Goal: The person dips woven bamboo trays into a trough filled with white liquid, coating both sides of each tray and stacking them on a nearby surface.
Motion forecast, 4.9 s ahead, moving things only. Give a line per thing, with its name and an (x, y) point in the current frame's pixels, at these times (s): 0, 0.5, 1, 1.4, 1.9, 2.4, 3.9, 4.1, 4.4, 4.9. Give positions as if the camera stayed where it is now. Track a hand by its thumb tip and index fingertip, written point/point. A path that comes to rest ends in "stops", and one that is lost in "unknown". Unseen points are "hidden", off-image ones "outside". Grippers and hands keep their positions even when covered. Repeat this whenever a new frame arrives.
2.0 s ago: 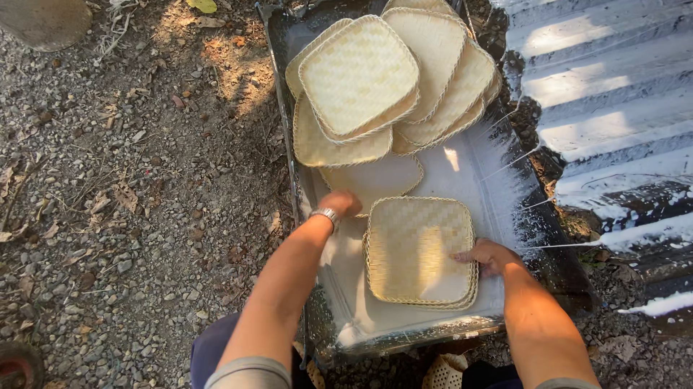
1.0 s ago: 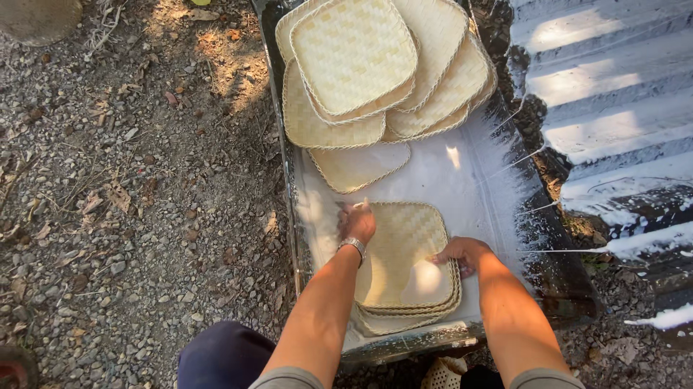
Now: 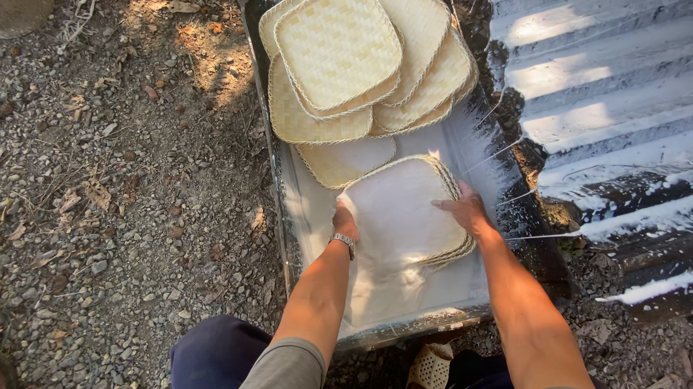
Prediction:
first stack of woven bamboo trays: (403, 213) (408, 204) (425, 226) (441, 237) (452, 237) (429, 240) hidden hidden outside hidden
left hand: (338, 198)/(345, 206) (337, 190)/(352, 183) (369, 203)/(371, 188) (415, 244)/(395, 193) (411, 239)/(393, 206) (409, 246)/(387, 198) (327, 176)/(337, 184) (330, 178)/(340, 188) (335, 181)/(342, 188) (336, 184)/(342, 197)
right hand: (435, 203)/(441, 179) (439, 221)/(455, 186) (467, 269)/(463, 217) (459, 212)/(467, 208) (495, 229)/(499, 220) (447, 275)/(455, 210) unknown

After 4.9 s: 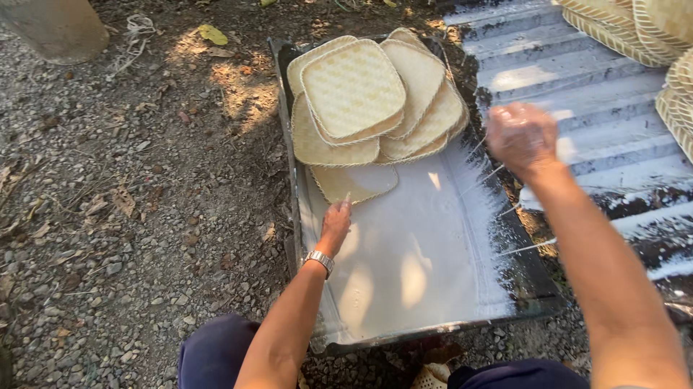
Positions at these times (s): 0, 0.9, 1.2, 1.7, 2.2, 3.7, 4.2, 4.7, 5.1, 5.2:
second stack of woven bamboo trays: (353, 89) (351, 88) (353, 109) (406, 190) (423, 233) (395, 276) (409, 247) (413, 240) (417, 254) (417, 255)
left hand: (348, 197)/(351, 212) (346, 196)/(353, 204) (343, 196)/(350, 204) (327, 191)/(308, 194) (359, 215)/(349, 217) (367, 221)/(357, 232) (374, 230)/(368, 221) (376, 220)/(358, 206) (387, 246)/(377, 220) (387, 248)/(377, 223)
right hand: (499, 123)/(501, 123) (363, 115)/(379, 139) (370, 139)/(378, 141) (449, 209)/(442, 198) (463, 218)/(464, 212) (429, 268)/(429, 268) (440, 234)/(437, 228) (448, 234)/(444, 208) (449, 270)/(443, 238) (445, 275)/(443, 242)

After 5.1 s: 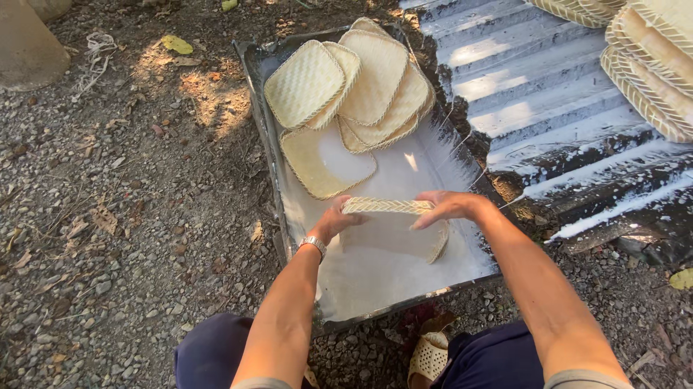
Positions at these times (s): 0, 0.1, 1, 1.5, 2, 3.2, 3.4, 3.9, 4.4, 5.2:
second stack of woven bamboo trays: (390, 221) (389, 223) (390, 168) (423, 111) outside hidden hidden hidden hidden hidden
third stack of woven bamboo trays: (396, 108) (396, 108) (396, 108) (396, 108) (396, 108) (396, 108) (396, 108) (381, 101) (378, 185) (384, 253)
left hand: (363, 221)/(352, 200) (364, 223)/(353, 203) (333, 207)/(314, 180) (337, 210)/(323, 190) (339, 211)/(326, 192) (337, 181)/(319, 170) (341, 178)/(324, 173) (342, 182)/(327, 177) (334, 185)/(320, 176) (336, 242)/(331, 236)
right hand: (419, 232)/(413, 207) (418, 238)/(414, 210) (449, 166)/(443, 153) (500, 107)/(504, 86) outside (385, 139)/(423, 138) (376, 114)/(420, 124) (383, 116)/(417, 121) (415, 187)/(414, 181) (399, 226)/(408, 240)

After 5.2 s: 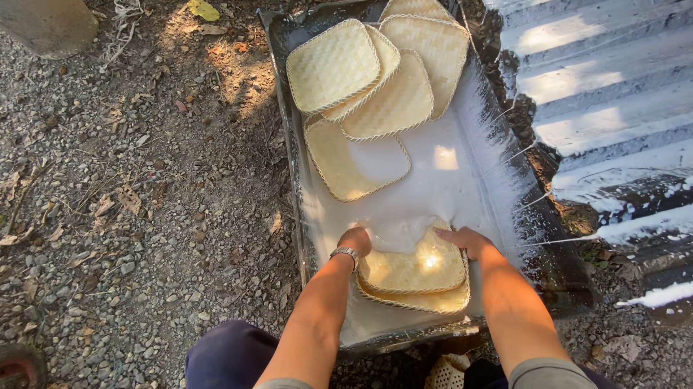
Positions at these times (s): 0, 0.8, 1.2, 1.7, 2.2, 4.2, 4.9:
third stack of woven bamboo trays: (414, 265) (419, 231) (404, 209) (414, 237) (425, 248) hidden hidden
left hand: (362, 239)/(357, 230) (376, 213)/(378, 219) (345, 185)/(362, 186) (369, 195)/(378, 196) (372, 198)/(381, 198) (362, 207)/(365, 209) (355, 199)/(354, 202)
right hand: (434, 230)/(442, 244) (462, 209)/(484, 210) (465, 186)/(485, 176) (463, 246)/(473, 222) (462, 239)/(471, 211) outside (422, 233)/(430, 207)

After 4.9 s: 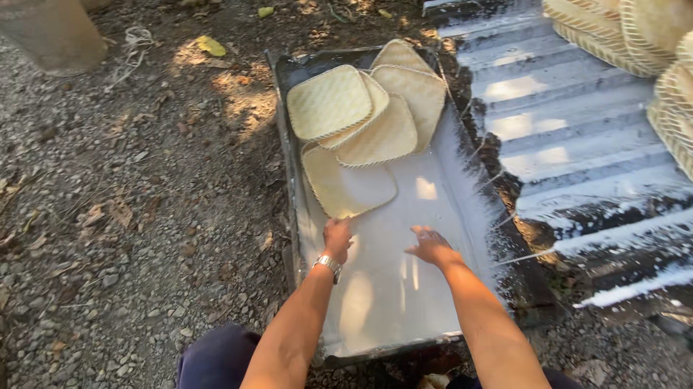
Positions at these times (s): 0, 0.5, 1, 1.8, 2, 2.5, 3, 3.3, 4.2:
fourth stack of woven bamboo trays: (329, 103) (329, 103) (333, 113) (409, 235) (405, 219) (369, 161) (362, 170) (378, 187) (367, 230)
left hand: (347, 217)/(346, 221) (352, 154)/(332, 128) (345, 154)/(345, 145) (377, 200)/(357, 185) (352, 181)/(345, 182) (326, 179)/(304, 189) (320, 175)/(296, 180) (340, 192)/(330, 187) (338, 248)/(328, 256)
right hand: (407, 249)/(414, 227) (396, 246)/(406, 235) (400, 158)/(402, 167) (436, 241)/(430, 239) (439, 228)/(435, 224) (407, 177)/(429, 179) (402, 189)/(412, 179) (419, 189)/(413, 201) (395, 224)/(411, 207)

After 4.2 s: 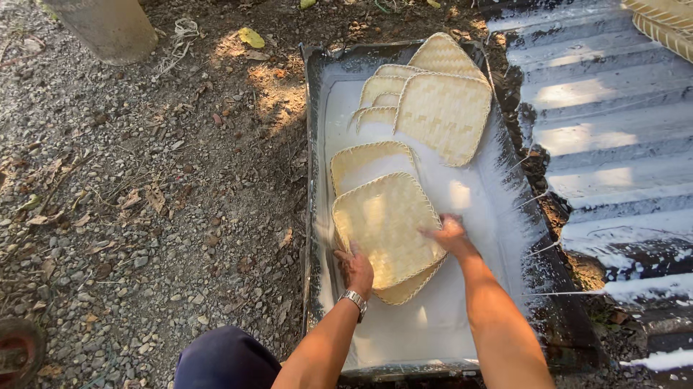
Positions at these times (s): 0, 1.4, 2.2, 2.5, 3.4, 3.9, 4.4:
fourth stack of woven bamboo trays: (388, 232) (409, 269) (418, 255) (419, 243) (424, 234) (424, 248) (430, 215)
left hand: (357, 247)/(347, 253) (373, 251)/(363, 248) (366, 253)/(375, 266) (368, 251)/(390, 257) (360, 209)/(375, 224) (353, 226)/(371, 239) (365, 232)/(373, 236)
right hand: (420, 228)/(442, 210) (435, 280)/(441, 297) (459, 254)/(484, 264) (451, 235)/(480, 232) (454, 247)/(478, 226) (463, 249)/(471, 225) (483, 220)/(478, 189)

